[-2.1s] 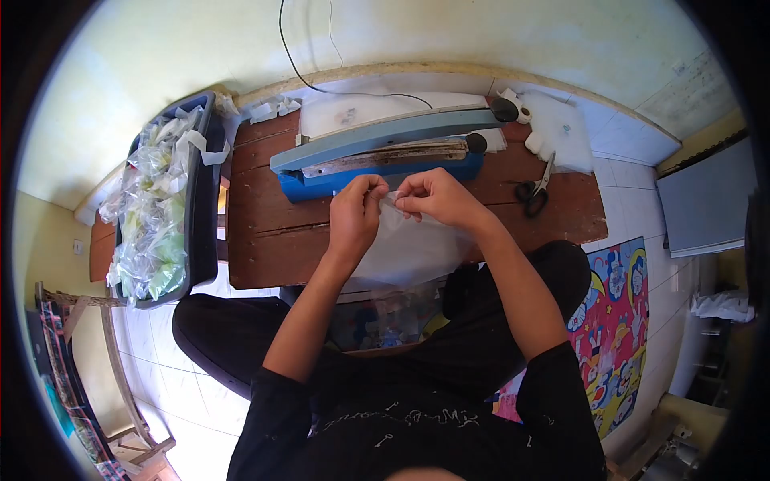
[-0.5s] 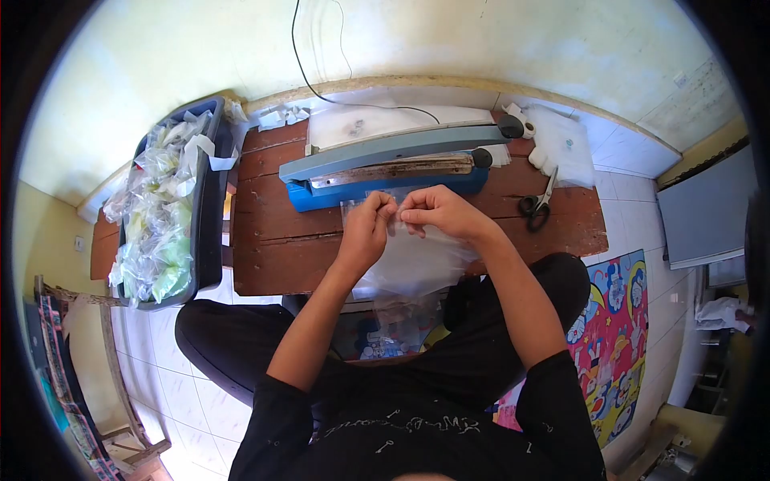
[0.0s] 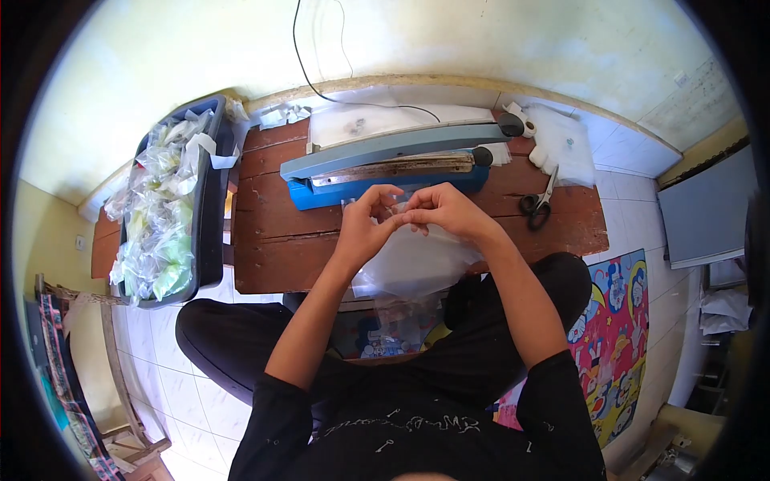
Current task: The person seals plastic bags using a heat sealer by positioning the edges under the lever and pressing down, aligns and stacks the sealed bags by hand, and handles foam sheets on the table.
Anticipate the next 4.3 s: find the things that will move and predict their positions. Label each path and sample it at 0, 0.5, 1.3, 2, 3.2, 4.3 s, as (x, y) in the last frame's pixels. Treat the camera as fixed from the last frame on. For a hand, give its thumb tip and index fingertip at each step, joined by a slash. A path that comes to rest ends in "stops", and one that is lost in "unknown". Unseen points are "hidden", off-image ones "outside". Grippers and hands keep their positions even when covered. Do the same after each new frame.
clear plastic bag: (411, 250) (407, 251) (403, 239) stops
left hand: (401, 210)/(397, 197) (395, 212)/(391, 200) (368, 238)/(361, 238) (399, 255)/(401, 243) (387, 218)/(403, 202) (419, 167)/(418, 155)
right hand: (408, 216)/(406, 220) (409, 218)/(410, 222) (437, 187)/(434, 182) (443, 205)/(436, 202) (446, 219)/(450, 216) (422, 196)/(420, 175)

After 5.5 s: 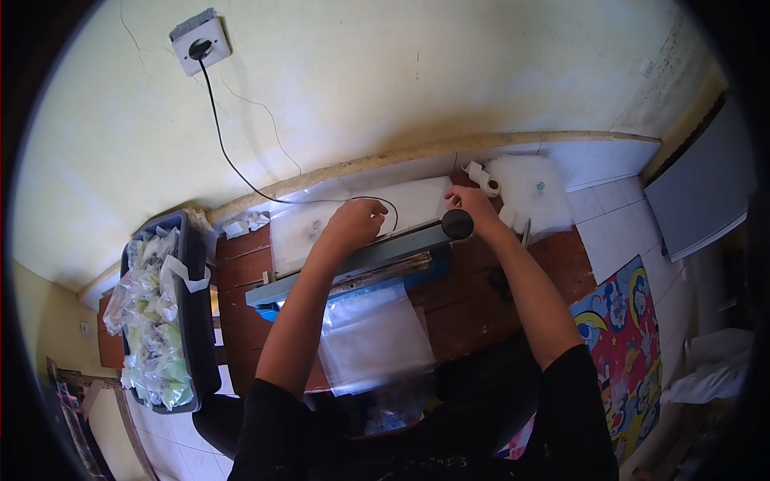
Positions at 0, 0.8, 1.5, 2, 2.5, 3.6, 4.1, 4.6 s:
stack of white foam sheets: (397, 206) (397, 206) (401, 201) (399, 202) (401, 204) (449, 181) (498, 216) (498, 237)
left hand: (382, 216)/(383, 212) (404, 221)/(407, 211) (405, 226)/(414, 215) (396, 230)/(415, 208) (394, 234)/(415, 207) (403, 213)/(410, 199) (436, 230)/(440, 218) (405, 319)/(408, 311)
right hand: (447, 206)/(448, 198) (448, 211)/(462, 196) (439, 206)/(456, 205) (437, 213)/(449, 215) (437, 205)/(446, 208) (468, 185)/(472, 179) (518, 216)/(523, 206) (522, 257)/(545, 244)

